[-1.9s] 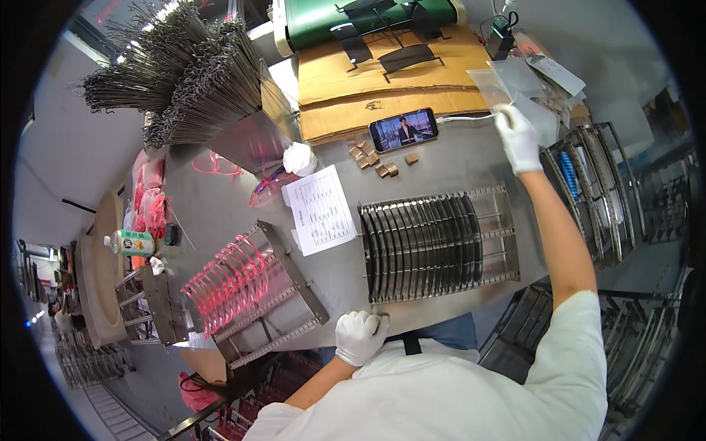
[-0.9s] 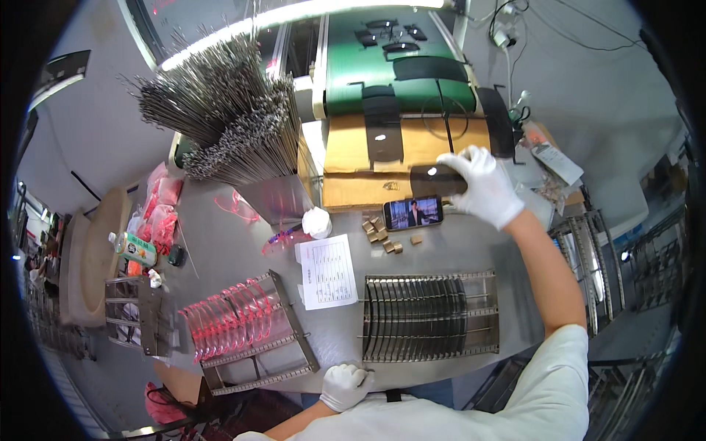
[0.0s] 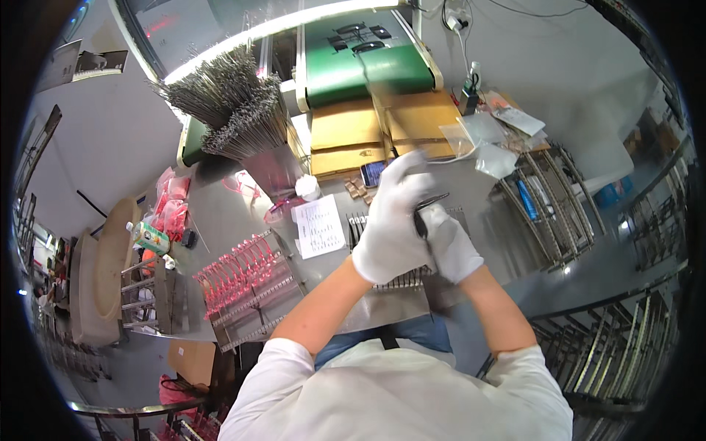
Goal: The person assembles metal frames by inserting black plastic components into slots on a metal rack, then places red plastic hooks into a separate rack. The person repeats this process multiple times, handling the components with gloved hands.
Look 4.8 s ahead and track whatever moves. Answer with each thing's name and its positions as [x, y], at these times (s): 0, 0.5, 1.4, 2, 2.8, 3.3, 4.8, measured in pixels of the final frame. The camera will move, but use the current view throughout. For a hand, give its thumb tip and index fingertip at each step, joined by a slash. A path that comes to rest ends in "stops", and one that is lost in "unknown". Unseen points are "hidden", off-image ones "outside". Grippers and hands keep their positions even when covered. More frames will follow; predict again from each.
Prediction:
black cross-and-ring plastic sprue: [395, 149] [282, 220] [345, 260] [280, 257] [349, 273] [298, 291] [366, 319]
dark visor lens: [433, 219] [447, 227] [437, 230] hidden hidden hidden hidden
dark visor lens: [381, 105] [314, 170] [387, 240] [447, 224] hidden hidden hidden
dark visor lens: [256, 102] [222, 159] [317, 171] [254, 177] [373, 195] [459, 210] hidden
dark visor lens: [441, 292] [231, 279] [273, 261] [218, 261] [290, 222] [248, 224] [413, 228]
left hand: [439, 214]/[436, 171] [292, 234]/[271, 178] [320, 241]/[363, 226] [258, 269]/[277, 215] [319, 260]/[381, 270] [239, 271]/[321, 282] [368, 339]/[358, 331]
right hand: [412, 234]/[410, 204] [449, 230]/[439, 230] [395, 264]/[371, 234] [450, 228]/[440, 242] [404, 252]/[409, 189] [463, 226]/[456, 245] [413, 277]/[402, 246]

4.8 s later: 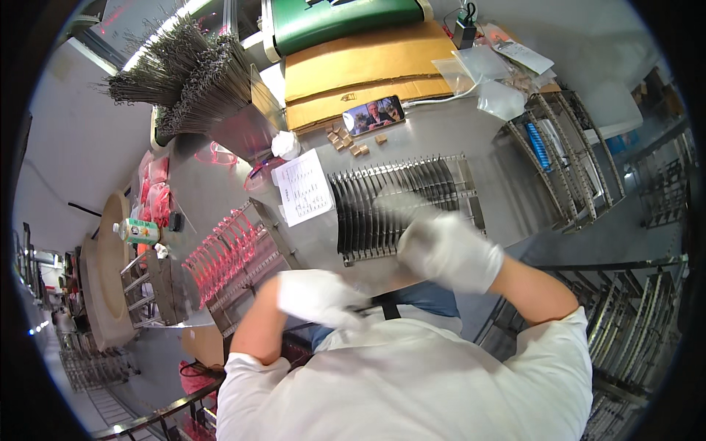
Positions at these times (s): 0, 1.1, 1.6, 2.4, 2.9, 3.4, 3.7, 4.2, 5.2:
pink plastic sprue: [218, 154] [218, 154] [219, 153] [54, 256] [87, 209] [46, 172] [44, 133] outside hidden
pink-rimmed glasses front: hidden hidden hidden [111, 176] [142, 82] [66, 67] hidden hidden [175, 264]
pink-rimmed glasses front: hidden hidden hidden [183, 236] [226, 188] [156, 130] [140, 101] [172, 113] [270, 196]
left hand: [363, 325]/[353, 312] [215, 171]/[216, 178] [216, 151]/[220, 152] [192, 247]/[160, 216] [227, 204]/[190, 166] [166, 151]/[118, 112] [148, 136]/[103, 86] [124, 184]/[49, 171] [196, 269]/[207, 272]
right hand: [413, 254]/[398, 213] [444, 175]/[454, 131] [466, 173]/[469, 146] [408, 200]/[390, 179] [465, 199]/[448, 171] [449, 200]/[431, 173] [399, 186]/[363, 159] [234, 118]/[172, 43] [258, 201]/[259, 190]

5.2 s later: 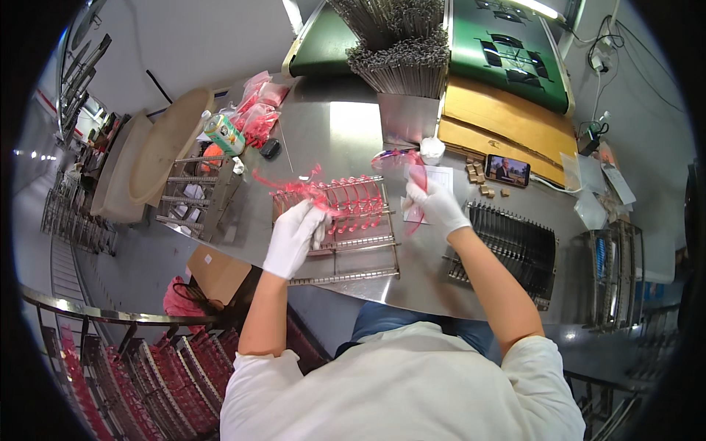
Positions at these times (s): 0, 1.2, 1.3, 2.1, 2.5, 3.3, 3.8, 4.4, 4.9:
black cross-and-ring plastic sprue: [515, 60] [515, 60] [515, 60] hidden hidden hidden [572, 116] [612, 241] [477, 172]
dark visor lens: [523, 77] [523, 77] [523, 77] [523, 77] [522, 82] [520, 91] [589, 166] [576, 217] [560, 257]
dark visor lens: [492, 54] [492, 54] [492, 54] hidden hidden hidden [546, 123] [608, 173] [488, 120]
dark visor lens: [506, 41] [506, 41] [506, 41] hidden hidden hidden [546, 86] [630, 241] [412, 65]
dark visor lens: [538, 65] [538, 65] [538, 65] hidden hidden hidden [587, 114] [586, 315] [444, 257]
pink-rimmed glasses front: [292, 190] [280, 222] [280, 222] hidden hidden hidden hidden hidden hidden
left hand: [320, 208]/[327, 218] [266, 230]/[268, 230] [266, 230]/[269, 231] [269, 232]/[264, 230] [289, 239]/[287, 229] [385, 279]/[400, 269] [402, 253]/[403, 245] [576, 255]/[603, 215] [487, 205]/[469, 107]
right hand: [406, 183]/[403, 174] [367, 200]/[363, 175] [367, 199]/[363, 174] [386, 188]/[387, 172] [464, 176]/[462, 168] [529, 90]/[526, 88] [595, 181]/[595, 169] [541, 263]/[549, 224] [556, 261]/[541, 266]

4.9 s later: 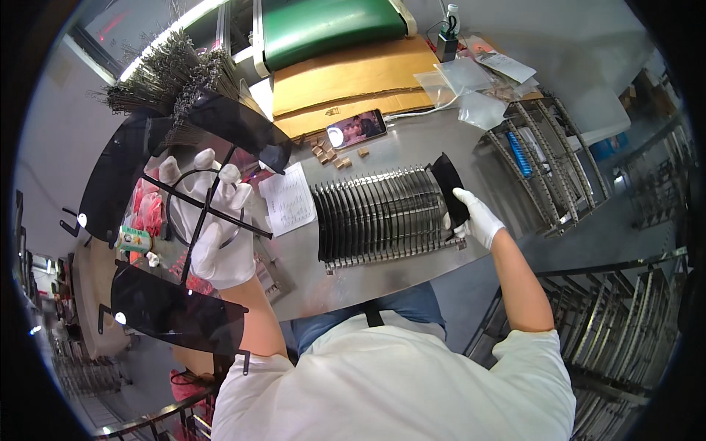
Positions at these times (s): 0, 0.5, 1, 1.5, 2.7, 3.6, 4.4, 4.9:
black cross-and-ring plastic sprue: [205, 207] [237, 210] [230, 235] [250, 230] [320, 261] [337, 250] hidden hidden
dark visor lens: [240, 127] [272, 138] [454, 159] [450, 190] hidden hidden hidden hidden
dark visor lens: [116, 176] [142, 162] [202, 137] [210, 141] [399, 208] [452, 196] hidden hidden
dark visor lens: [179, 309] [193, 301] [167, 263] [176, 268] [225, 184] [273, 171] [462, 187] [458, 193]
left hand: [221, 233]/[172, 160] [257, 217]/[218, 154] [220, 267]/[230, 177] [237, 253]/[248, 171] [276, 228]/[358, 240] [315, 210]/[373, 248] [77, 249]/[80, 235] [143, 77]/[129, 73]
right hand: [452, 191]/[441, 203] [434, 195]/[446, 149] [460, 187]/[448, 170] [450, 196]/[449, 196] [422, 234]/[406, 226] [444, 186]/[449, 146] [463, 184]/[459, 208] [452, 191]/[465, 169]

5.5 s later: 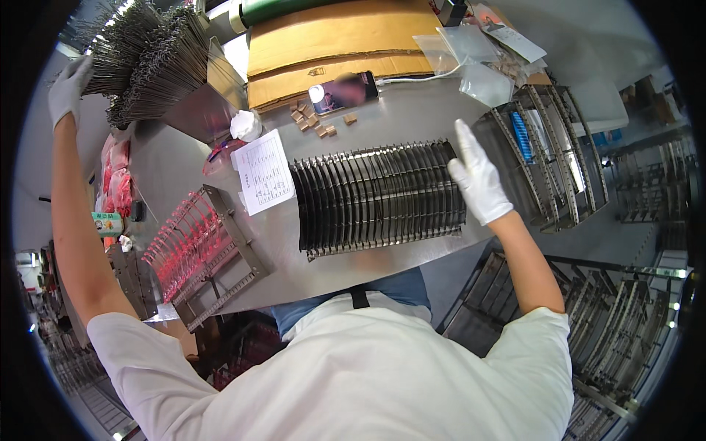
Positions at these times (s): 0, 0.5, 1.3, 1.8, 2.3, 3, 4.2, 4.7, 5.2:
metal rack of dark lenses: [378, 198] [382, 192] [426, 206] [418, 200] [416, 201] [423, 197] [416, 206] [402, 209] [411, 208]
thin hooked metal rod: hidden hidden [302, 183] [311, 199] [321, 201] [348, 208] [403, 245] hidden hidden
right hand: [449, 161]/[462, 123] [456, 229]/[462, 210] [510, 204]/[519, 176] [384, 217]/[365, 181] [383, 217]/[365, 181] [462, 240]/[451, 204] [488, 251]/[489, 215] [393, 198]/[369, 168] [370, 200]/[345, 165]

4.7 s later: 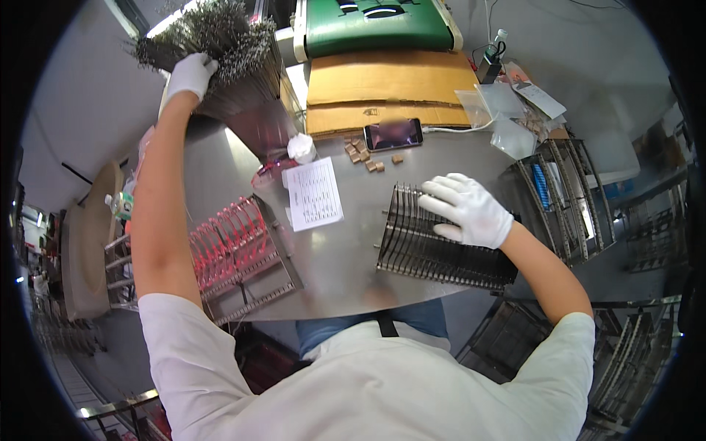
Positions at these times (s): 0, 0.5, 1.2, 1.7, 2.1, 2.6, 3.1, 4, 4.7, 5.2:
metal rack of dark lenses: [447, 239] [451, 241] [450, 246] [448, 258] [443, 260] [433, 258] [432, 255] [451, 252] stops
thin hooked metal rod: hidden hidden [173, 55] [251, 124] [340, 203] [349, 195] [381, 206] stops
left hand: [215, 63]/[206, 59] [160, 48]/[152, 46] [130, 43]/[122, 45] unknown
right hand: [440, 230]/[427, 201] [418, 231]/[402, 197] [415, 228]/[401, 194] [414, 244]/[395, 212] [413, 250]/[392, 218] [419, 240]/[399, 205] [414, 243]/[397, 209] [461, 243]/[444, 214] [478, 243]/[461, 219] [489, 238]/[480, 205]

